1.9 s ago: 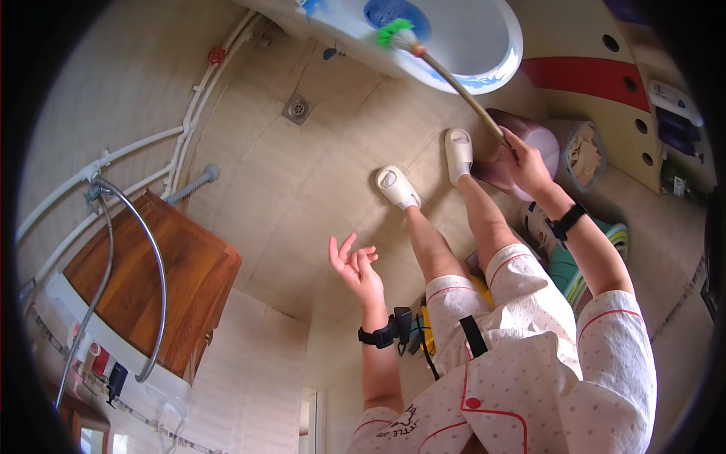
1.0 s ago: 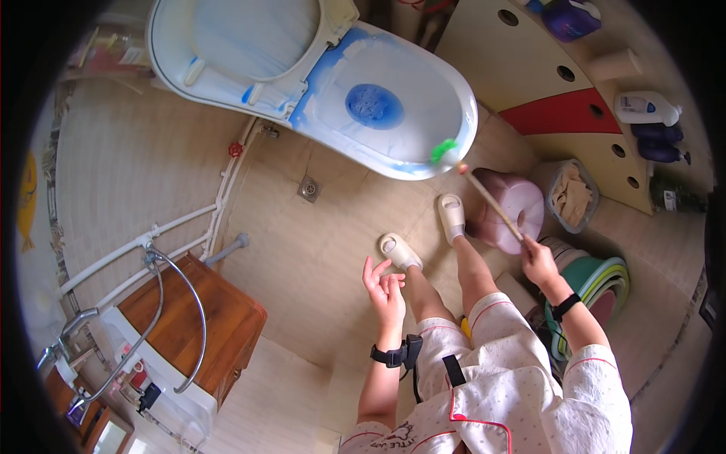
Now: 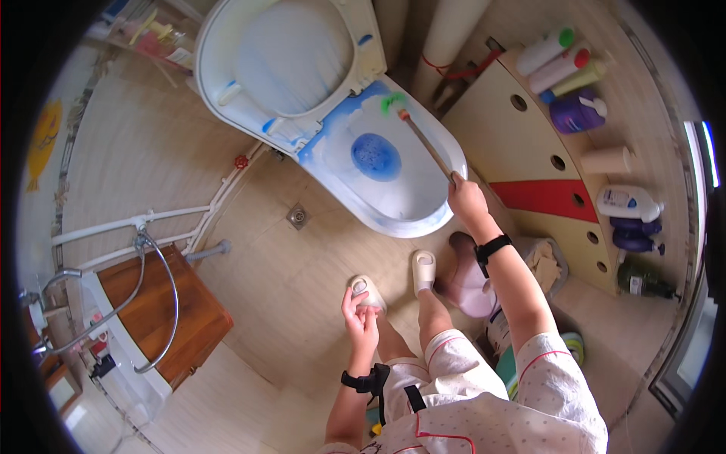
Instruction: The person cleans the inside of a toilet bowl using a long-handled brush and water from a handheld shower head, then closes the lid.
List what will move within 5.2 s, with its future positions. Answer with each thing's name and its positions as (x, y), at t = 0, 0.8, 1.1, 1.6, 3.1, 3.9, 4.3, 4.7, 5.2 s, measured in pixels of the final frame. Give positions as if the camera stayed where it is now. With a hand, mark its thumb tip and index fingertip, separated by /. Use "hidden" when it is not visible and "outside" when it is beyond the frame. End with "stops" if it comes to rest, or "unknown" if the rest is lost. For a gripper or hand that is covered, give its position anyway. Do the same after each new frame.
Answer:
long-handled green toilet brush: (422, 137) (396, 143) (407, 178) (384, 192) (378, 120) (308, 79) (268, 52) (246, 78) (224, 77)
white toilet seat ring: (292, 59) (292, 59) (292, 59) (302, 54) (319, 62) (309, 61) stops
white toilet lid: (292, 54) (292, 54) (292, 54) (298, 52) (291, 46) (307, 60) stops
left hand: (371, 308)/(349, 289) (337, 272)/(312, 255) (217, 135)/(203, 114) (210, 85)/(205, 67) (226, 89)/(220, 68) (200, 211)/(172, 175) (197, 345)/(173, 333) (180, 319)/(155, 303) (143, 312)/(125, 298)
right hand: (452, 185)/(455, 181) (428, 191)/(427, 193) (434, 235)/(432, 244) (412, 261)/(416, 252) (390, 229)/(396, 208) (332, 191)/(338, 164) (282, 139)/(289, 147) (264, 148)/(272, 154) (238, 153)/(249, 160)

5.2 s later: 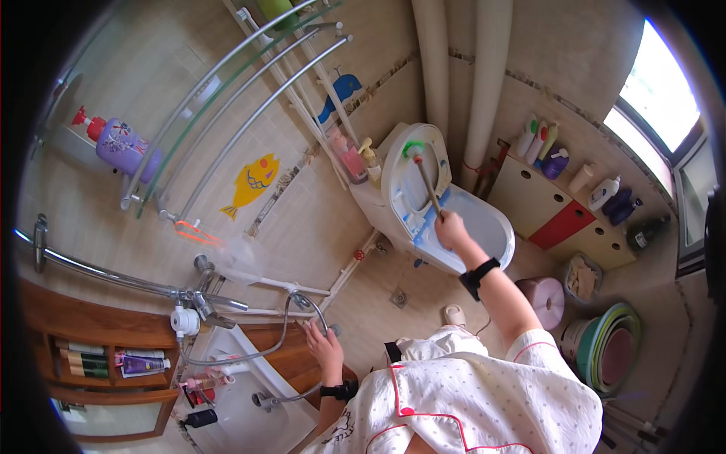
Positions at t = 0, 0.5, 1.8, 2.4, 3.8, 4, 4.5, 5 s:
long-handled green toilet brush: (429, 185) (433, 192) (456, 166) (461, 174) (446, 179) (432, 194) (419, 210) (416, 216)
right hand: (441, 215)/(440, 220) (457, 223)/(456, 226) (467, 194)/(466, 200) (465, 189)/(465, 195) (458, 211)/(454, 214) (443, 232)/(444, 234) (433, 241)/(433, 246) (426, 252)/(427, 258)

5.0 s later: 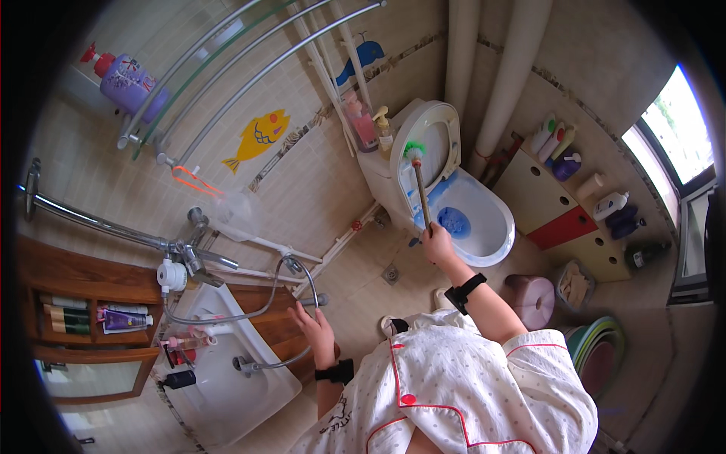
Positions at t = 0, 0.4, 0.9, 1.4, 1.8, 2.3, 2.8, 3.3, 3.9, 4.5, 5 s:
long-handled green toilet brush: (421, 191) (434, 165) (426, 186) (426, 216) (427, 217) (436, 226) (436, 213) (429, 218) (447, 199) (461, 202) (461, 186)
left hand: (316, 311)/(297, 303) (312, 309)/(293, 302) (313, 313)/(295, 305) (315, 317)/(298, 307) (320, 313)/(304, 301) (318, 321)/(302, 309) (318, 328)/(302, 314) (331, 302)/(317, 287) (341, 319)/(326, 306) (349, 321)/(333, 308) (348, 334)/(331, 324)
right hand: (427, 229)/(427, 235) (437, 197)/(436, 204) (436, 226)/(435, 230) (430, 238)/(428, 246) (437, 254)/(440, 245) (446, 247)/(446, 256) (426, 240)/(426, 240) (429, 235)/(428, 241) (439, 224)/(439, 228) (455, 218)/(453, 224) (458, 203)/(455, 210)

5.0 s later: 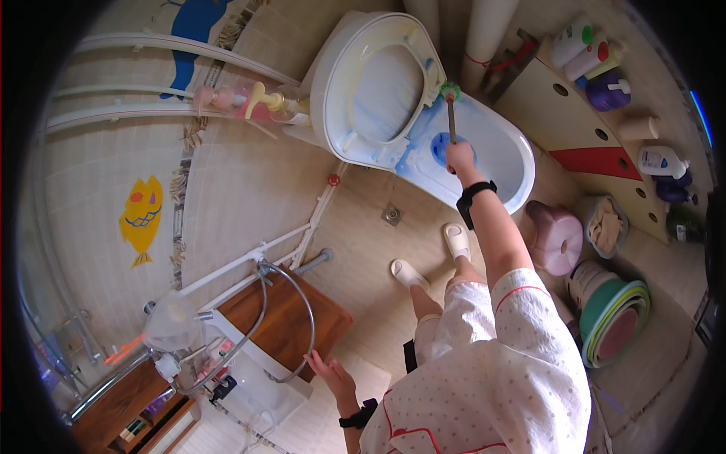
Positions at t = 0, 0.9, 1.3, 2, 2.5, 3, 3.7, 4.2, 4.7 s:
long-handled green toilet brush: (451, 120) (430, 167) (432, 200) (438, 202) (441, 208) (476, 202) (522, 213) (501, 213) (512, 244)
white toilet seat ring: (385, 92) (385, 92) (385, 92) (385, 92) (385, 92) (385, 92) (418, 102) (491, 159) (380, 117)
left hand: (332, 361)/(314, 352) (343, 360)/(323, 351) (344, 364)/(325, 353) (347, 361)/(330, 349) (350, 368)/(330, 356) (358, 195)/(333, 169) (379, 156)/(352, 126) (366, 161)/(336, 133) (374, 222)/(352, 199)
right hand: (450, 148)/(447, 157) (435, 196)/(437, 199) (442, 229)/(440, 235) (446, 228)/(445, 237) (465, 237)/(464, 235) (496, 242)/(495, 236) (523, 252)/(519, 252) (516, 257)/(510, 259) (518, 274)/(513, 272)

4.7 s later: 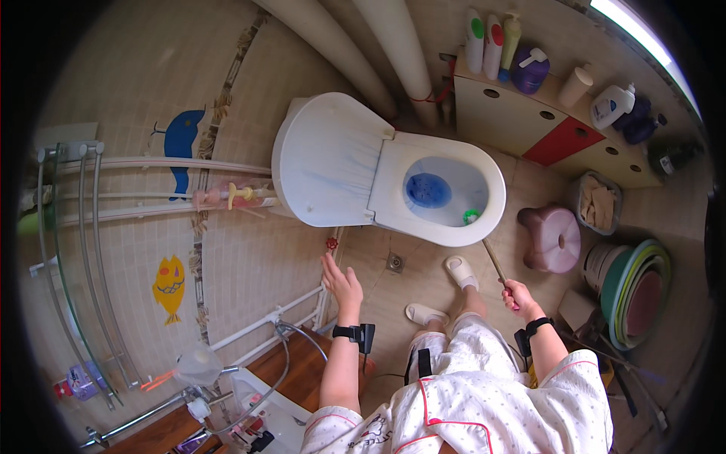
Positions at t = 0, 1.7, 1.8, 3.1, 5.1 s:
long-handled green toilet brush: (492, 257) (374, 214) (377, 219) (392, 293) (361, 215)
chrome handheld shower head: (298, 423) (298, 423) (298, 423) (298, 407) (305, 267)
left hand: (350, 269)/(327, 254) (326, 406)/(313, 411) (321, 407)/(308, 411) (302, 401)/(306, 402) (366, 287)/(351, 290)
right hand: (507, 283)/(501, 283) (405, 227)/(413, 236) (405, 229)/(413, 238) (410, 305)/(420, 318) (407, 235)/(406, 236)

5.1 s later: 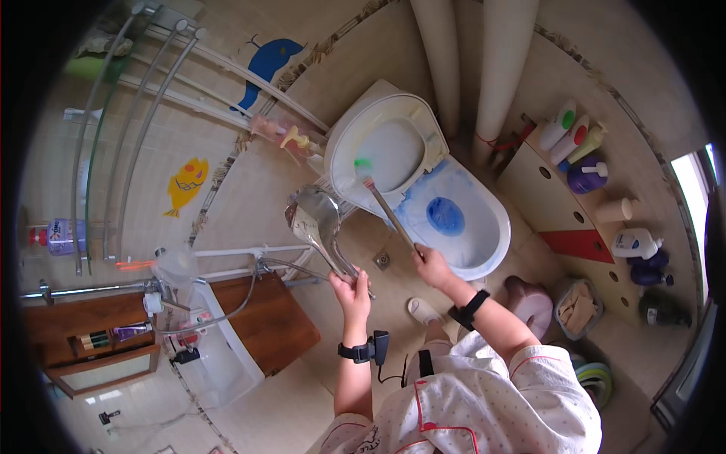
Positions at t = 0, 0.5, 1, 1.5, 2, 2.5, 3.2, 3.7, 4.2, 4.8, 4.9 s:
long-handled green toilet brush: (388, 211) (396, 211) (396, 213) (391, 204) (393, 202) (414, 203) (425, 204) (427, 188) (435, 190) (453, 174) (452, 178)
chrome handheld shower head: (321, 229) (317, 219) (314, 195) (300, 218) (311, 212) (355, 184) (336, 185) (343, 172) (362, 171) (365, 180) (363, 181)
left hand: (363, 272)/(349, 269) (363, 266)/(347, 262) (365, 245)/(350, 238) (381, 249)/(362, 246) (392, 246)/(376, 240) (411, 234)/(395, 227) (403, 233)/(387, 224) (409, 224)/(388, 216) (416, 226)/(400, 215) (416, 232)/(398, 224) (414, 233)/(396, 224)
right hand: (415, 248)/(413, 248) (420, 247)/(418, 246) (420, 253)/(420, 246) (420, 250)/(418, 238) (425, 248)/(422, 236) (439, 244)/(436, 234) (438, 240)/(432, 243) (443, 232)/(439, 231) (457, 238)/(455, 229) (462, 219)/(459, 213) (460, 220)/(458, 216)

